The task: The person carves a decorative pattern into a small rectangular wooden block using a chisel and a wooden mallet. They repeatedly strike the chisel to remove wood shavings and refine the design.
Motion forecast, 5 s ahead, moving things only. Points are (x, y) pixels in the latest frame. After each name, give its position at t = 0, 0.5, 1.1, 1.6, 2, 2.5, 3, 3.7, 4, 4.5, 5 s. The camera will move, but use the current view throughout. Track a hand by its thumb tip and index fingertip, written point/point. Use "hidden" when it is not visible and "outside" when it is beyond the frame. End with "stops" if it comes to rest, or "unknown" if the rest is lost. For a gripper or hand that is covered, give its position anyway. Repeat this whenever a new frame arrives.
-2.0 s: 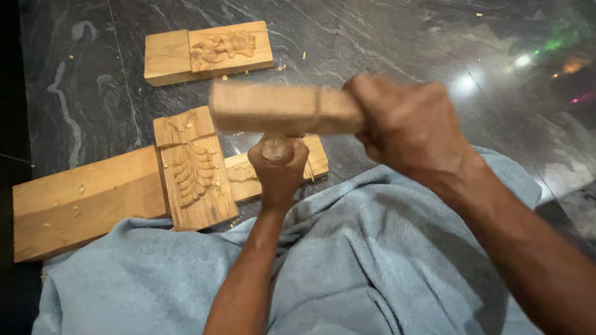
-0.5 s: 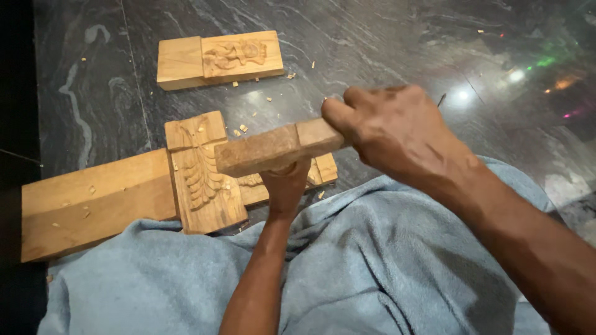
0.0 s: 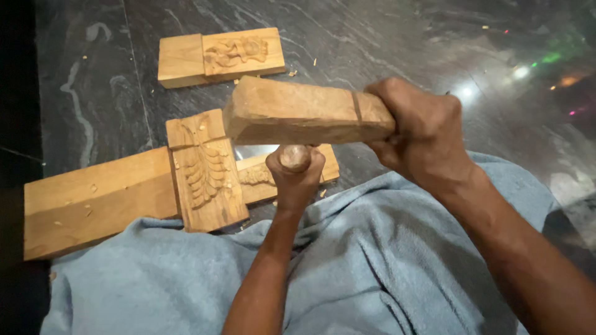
wooden mallet: (315, 114) (406, 68) (481, 71) (475, 76) (472, 76) (506, 75) (326, 40) (295, 121) (298, 114) (334, 88) (391, 71)
wooden-handled chisel: (295, 161) (291, 156) (282, 150) (284, 152) (308, 126) (299, 144) (289, 150) (285, 154) (295, 154) (305, 149) (290, 151)
left hand: (319, 152)/(313, 153) (307, 138)/(308, 132) (298, 129)/(297, 129) (302, 132)/(301, 131) (329, 114)/(329, 113) (320, 134)/(321, 132) (311, 142)/(311, 139) (306, 140)/(289, 130) (316, 144)/(312, 138) (324, 142)/(322, 142) (311, 129)/(309, 128)
right hand: (355, 118)/(365, 97) (401, 103)/(427, 96) (416, 110)/(444, 105) (414, 111)/(443, 105) (412, 116)/(440, 103) (430, 107)/(462, 97) (373, 84)/(374, 50) (358, 107)/(353, 92) (356, 99)/(358, 82) (382, 109)/(390, 87) (400, 107)/(415, 90)

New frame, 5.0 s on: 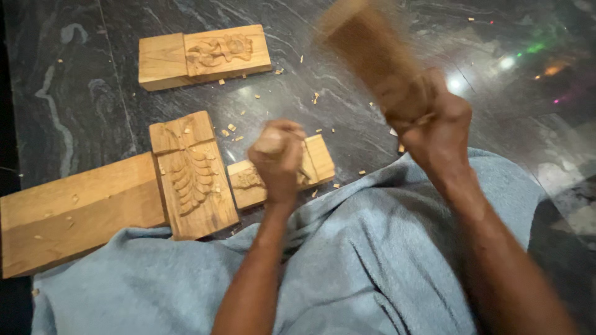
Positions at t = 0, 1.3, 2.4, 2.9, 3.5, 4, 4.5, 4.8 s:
wooden mallet: (380, 63) (444, 67) (290, 91) (282, 94) (383, 21) (297, 96) (335, 97) (366, 107)
wooden-handled chisel: (278, 151) (277, 143) (282, 138) (275, 138) (284, 136) (280, 140) (284, 141) (251, 138)
left hand: (300, 127)/(297, 126) (295, 121)/(294, 120) (303, 122)/(296, 117) (298, 125)/(282, 113) (305, 127)/(297, 123) (303, 127)/(286, 123) (300, 127)/(293, 129) (260, 112)/(258, 107)
right hand: (390, 101)/(405, 83) (394, 115)/(421, 107) (360, 81)/(362, 76) (349, 80)/(347, 65) (354, 57)/(369, 37) (353, 98)/(362, 83) (374, 110)/(381, 99) (346, 151)/(352, 144)

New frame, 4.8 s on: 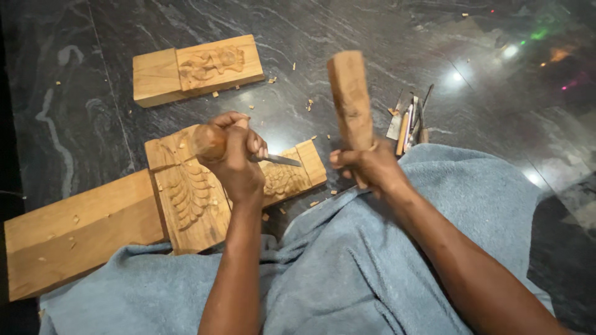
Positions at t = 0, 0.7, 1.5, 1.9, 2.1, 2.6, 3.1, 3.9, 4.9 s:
wooden mallet: (354, 112) (380, 89) (387, 82) (391, 73) (441, 52) (281, 29) (264, 115) (355, 64) (413, 66)
wooden-handled chisel: (237, 151) (258, 147) (265, 130) (267, 144) (266, 143) (259, 147) (259, 150) (269, 144) (268, 141)
left hand: (244, 124)/(242, 120) (270, 125)/(270, 122) (280, 110)/(281, 108) (287, 128)/(287, 126) (285, 128)/(285, 127) (279, 134)/(278, 131) (278, 132)/(267, 131) (289, 126)/(286, 121) (286, 121)/(285, 123)
right hand: (337, 157)/(343, 149) (350, 136)/(362, 125) (354, 132)/(367, 122) (355, 127)/(367, 117) (370, 90)/(397, 78) (315, 57)/(328, 29) (325, 88)/(314, 74) (369, 106)/(385, 84) (381, 122)/(407, 96)

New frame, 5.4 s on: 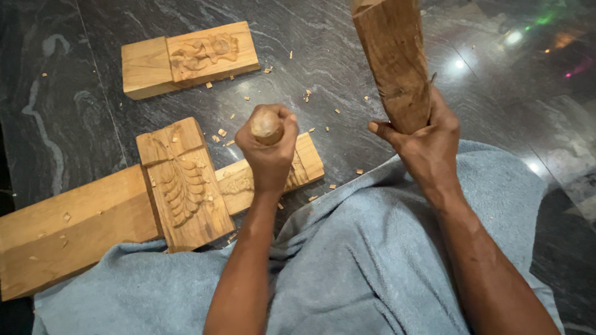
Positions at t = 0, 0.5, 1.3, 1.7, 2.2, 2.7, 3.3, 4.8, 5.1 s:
wooden mallet: (396, 67) (399, 65) (400, 67) (406, 63) (382, 48) (287, 99) (293, 45) (426, 54) (419, 57)
wooden-handled chisel: (269, 133) (294, 134) (283, 125) (283, 132) (288, 124) (275, 137) (274, 139) (256, 138) (258, 139)
left hand: (292, 116)/(290, 118) (316, 119)/(310, 123) (304, 111)/(301, 113) (304, 120)/(301, 123) (306, 116)/(300, 120) (296, 124)/(293, 124) (295, 129)/(289, 126) (272, 115)/(269, 115) (275, 116)/(273, 115)
right hand: (370, 126)/(401, 84) (370, 124)/(400, 85) (371, 125)/(400, 86) (372, 123)/(408, 85) (360, 92)/(389, 66) (348, 96)/(350, 79) (332, 89)/(364, 62) (378, 105)/(402, 99) (376, 107)/(399, 98)

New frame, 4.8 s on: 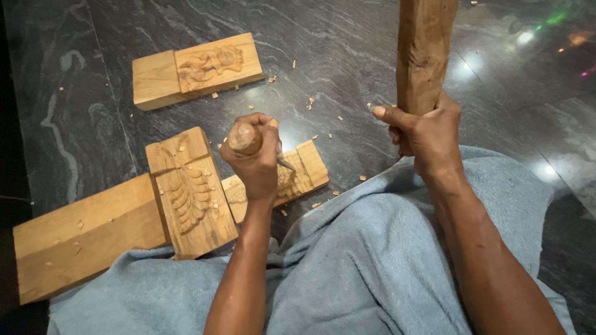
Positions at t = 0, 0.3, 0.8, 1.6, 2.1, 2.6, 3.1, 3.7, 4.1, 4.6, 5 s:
wooden mallet: (424, 58) (417, 61) (420, 62) (345, 30) (245, 104) (267, 81) (302, 97) (420, 52) (422, 55) (416, 57) (414, 58)
wooden-handled chisel: (257, 146) (259, 147) (271, 148) (260, 145) (260, 143) (264, 141) (257, 150) (243, 145) (250, 146) (251, 142) (255, 143)
left hand: (272, 124)/(269, 123) (275, 124)/(274, 123) (291, 130)/(289, 130) (277, 133)/(277, 132) (280, 132)/(277, 129) (283, 130)/(282, 130) (273, 135)/(269, 132) (253, 121)/(251, 119) (260, 122)/(258, 120) (267, 118)/(266, 120) (271, 120)/(270, 121)
right hand: (377, 110)/(402, 104) (375, 113)/(399, 102) (374, 111)/(401, 101) (308, 54)/(319, 45) (313, 101)/(302, 81) (325, 89)/(332, 73) (358, 116)/(361, 98) (380, 113)/(401, 103) (381, 111)/(405, 100) (378, 113)/(401, 97) (376, 113)/(400, 97)

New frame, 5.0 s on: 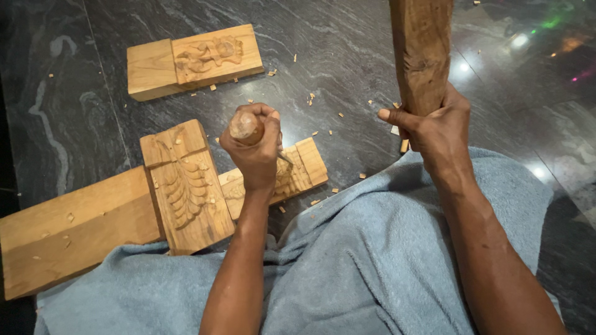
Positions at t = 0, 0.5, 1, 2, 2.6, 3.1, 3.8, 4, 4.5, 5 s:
wooden mallet: (422, 58) (424, 57) (324, 40) (265, 86) (285, 98) (436, 51) (459, 56) (424, 44) (274, 79) (273, 65)
wooden-handled chisel: (257, 138) (265, 134) (268, 135) (261, 134) (263, 134) (254, 137) (274, 121) (278, 120) (276, 127) (272, 132)
left hand: (275, 115)/(274, 116) (285, 117)/(286, 117) (287, 123)/(284, 121) (283, 122)/(280, 120) (287, 116)/(279, 113) (270, 116)/(269, 115) (293, 110)/(291, 112) (298, 111)/(295, 114) (294, 117)/(292, 118) (292, 125)/(289, 123)
right hand: (381, 112)/(405, 97) (383, 108)/(405, 93) (336, 84)/(354, 50) (327, 82)/(332, 66) (346, 95)/(344, 85) (385, 101)/(433, 76) (392, 100)/(443, 68) (369, 85)/(409, 44) (340, 90)/(343, 71) (334, 99)/(343, 72)

